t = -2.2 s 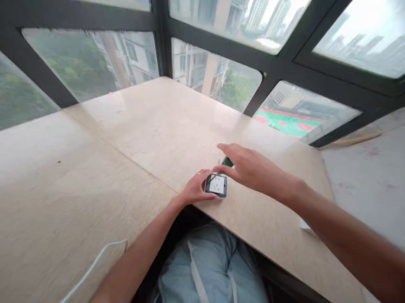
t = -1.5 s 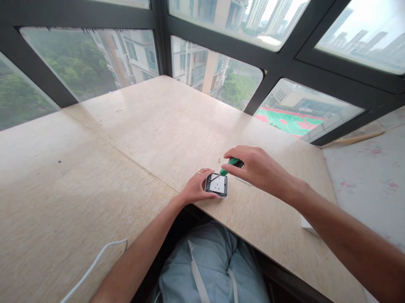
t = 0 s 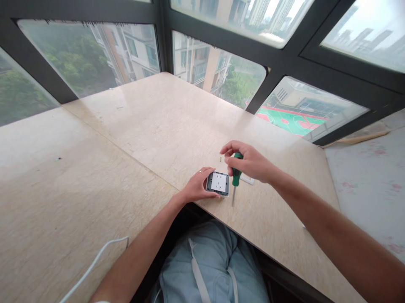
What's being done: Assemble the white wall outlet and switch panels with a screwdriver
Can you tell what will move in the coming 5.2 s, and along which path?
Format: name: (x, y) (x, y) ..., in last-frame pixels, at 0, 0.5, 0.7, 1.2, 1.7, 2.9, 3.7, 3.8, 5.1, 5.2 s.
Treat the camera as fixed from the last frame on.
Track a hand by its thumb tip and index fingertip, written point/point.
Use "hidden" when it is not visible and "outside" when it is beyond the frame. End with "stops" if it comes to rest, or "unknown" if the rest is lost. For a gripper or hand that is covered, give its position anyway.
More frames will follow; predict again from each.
green-handled screwdriver: (237, 174) (257, 184) (265, 187) (283, 196) hidden hidden hidden hidden (235, 168) (232, 170)
left hand: (220, 198)/(218, 170) (218, 198)/(215, 165) (219, 197)/(213, 163) (219, 198)/(215, 165) (220, 198)/(216, 165) (220, 199)/(217, 166) (219, 198)/(218, 167) (218, 197)/(218, 167) (221, 200)/(219, 171) (222, 199)/(220, 172)
right hand: (225, 160)/(222, 156) (212, 183)/(209, 179) (218, 191)/(212, 174) (221, 193)/(212, 173) (223, 193)/(216, 176) (218, 197)/(219, 178) (218, 196)/(221, 180) (218, 196)/(220, 180) (239, 144)/(240, 148) (235, 147)/(235, 151)

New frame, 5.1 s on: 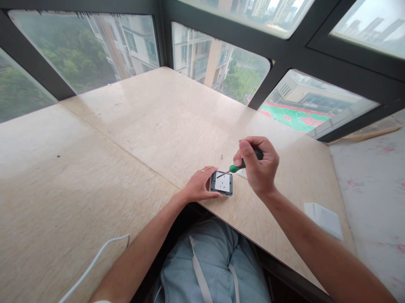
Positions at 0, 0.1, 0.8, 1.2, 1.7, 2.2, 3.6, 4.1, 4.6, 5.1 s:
green-handled screwdriver: (237, 167) (234, 168) (225, 163) (226, 165) (231, 163) (234, 160) (227, 183) (233, 185) (235, 184) (237, 183)
right hand: (242, 141)/(243, 145) (237, 144)/(238, 148) (229, 169)/(218, 160) (225, 165)/(210, 155) (229, 153)/(230, 148) (237, 144)/(233, 134) (223, 194)/(219, 178) (225, 196)/(219, 177) (225, 196)/(219, 177) (226, 195)/(219, 174)

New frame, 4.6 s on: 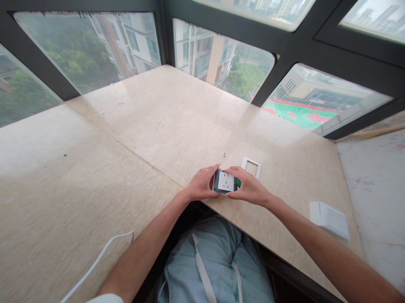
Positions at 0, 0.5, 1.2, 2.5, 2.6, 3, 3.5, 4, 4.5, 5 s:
green-handled screwdriver: (238, 183) (240, 182) (240, 181) (241, 187) (242, 187) (242, 184) (264, 178) (247, 170) (242, 168) (239, 168)
right hand: (227, 194)/(222, 175) (228, 193)/(221, 172) (229, 193)/(223, 172) (227, 194)/(225, 173) (227, 194)/(225, 173) (227, 195)/(226, 170) (246, 168)/(247, 166) (263, 146)/(259, 155) (254, 147)/(252, 155) (249, 146)/(247, 156)

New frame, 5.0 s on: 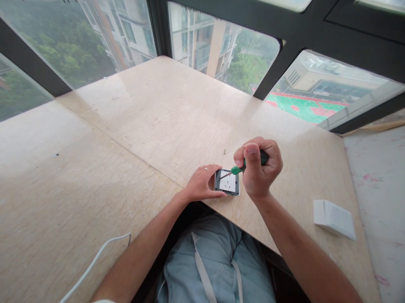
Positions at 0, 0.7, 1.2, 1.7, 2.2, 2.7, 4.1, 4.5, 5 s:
green-handled screwdriver: (239, 168) (238, 168) (233, 164) (236, 158) (236, 165) (236, 166) (248, 161) (251, 196) (224, 180)
left hand: (227, 197)/(224, 169) (227, 197)/(225, 169) (227, 196)/(224, 169) (227, 196)/(225, 169) (227, 197)/(225, 169) (227, 197)/(225, 169) (227, 197)/(224, 170) (227, 196)/(223, 174) (227, 197)/(221, 179)
right hand: (250, 144)/(248, 155) (249, 143)/(247, 154) (230, 144)/(231, 145) (228, 167)/(224, 145) (227, 161)/(232, 142) (228, 161)/(230, 142) (244, 148)/(242, 133) (222, 179)/(219, 179) (221, 179)/(215, 181)

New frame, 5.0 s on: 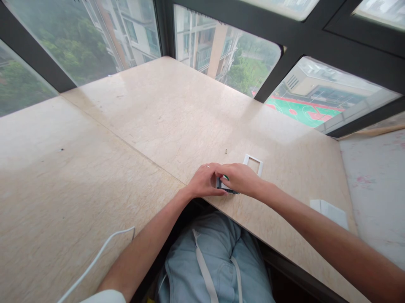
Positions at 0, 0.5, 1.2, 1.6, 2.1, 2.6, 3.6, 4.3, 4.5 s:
green-handled screwdriver: (226, 178) (239, 183) (261, 192) (257, 186) (253, 178) (249, 172) (269, 201) (265, 201) (265, 200)
white socket module with dark rim: (226, 184) (225, 186) (229, 183) (226, 184) (225, 183) (229, 181) (225, 180) (202, 147) (203, 146)
white plastic mounting box: hidden hidden (229, 194) (230, 193) (230, 193) (230, 193) (244, 184) stops
left hand: (228, 195)/(223, 177) (229, 192)/(223, 177) (228, 194)/(222, 173) (229, 195)/(225, 171) (228, 193)/(225, 170) (227, 195)/(223, 170) (223, 194)/(220, 168) (205, 157)/(194, 141) (206, 155)/(194, 140)
right hand: (223, 177)/(217, 179) (219, 176)/(214, 173) (223, 174)/(220, 176) (224, 183)/(222, 183) (225, 180)/(225, 179) (232, 154)/(230, 158) (257, 177)/(255, 177) stops

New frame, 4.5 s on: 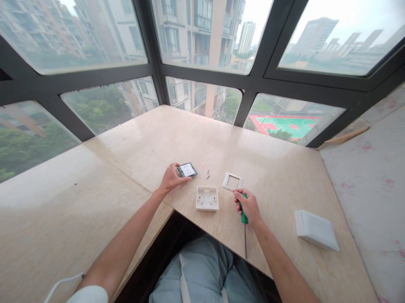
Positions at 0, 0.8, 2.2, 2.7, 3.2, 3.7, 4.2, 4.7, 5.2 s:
green-handled screwdriver: (244, 215) (244, 216) hidden hidden (223, 188) (250, 203) (244, 193) (235, 193) (231, 186)
white plastic mounting box: (207, 199) (208, 200) (147, 186) stops
white square faceplate frame: (233, 182) (232, 182) (175, 159) (168, 161) stops
white switch panel box: (316, 230) (316, 230) (316, 230) (316, 230) (316, 230) (316, 230) (316, 230) (312, 224) (247, 213)
left hand: (190, 178)/(180, 166) (209, 212)/(204, 182) (153, 195)/(150, 187) (172, 200)/(177, 198) (173, 198)/(177, 197) (191, 203)/(192, 200) (248, 217)/(247, 202) (233, 210)/(239, 203) (252, 230)/(236, 191)
right hand: (233, 193)/(235, 194) (235, 192)/(237, 187) (167, 171)/(171, 168) (162, 170)/(165, 164) (209, 176)/(211, 169) (247, 193)/(247, 180) (264, 201)/(269, 183) (317, 240)/(303, 209) (251, 231)/(247, 194)

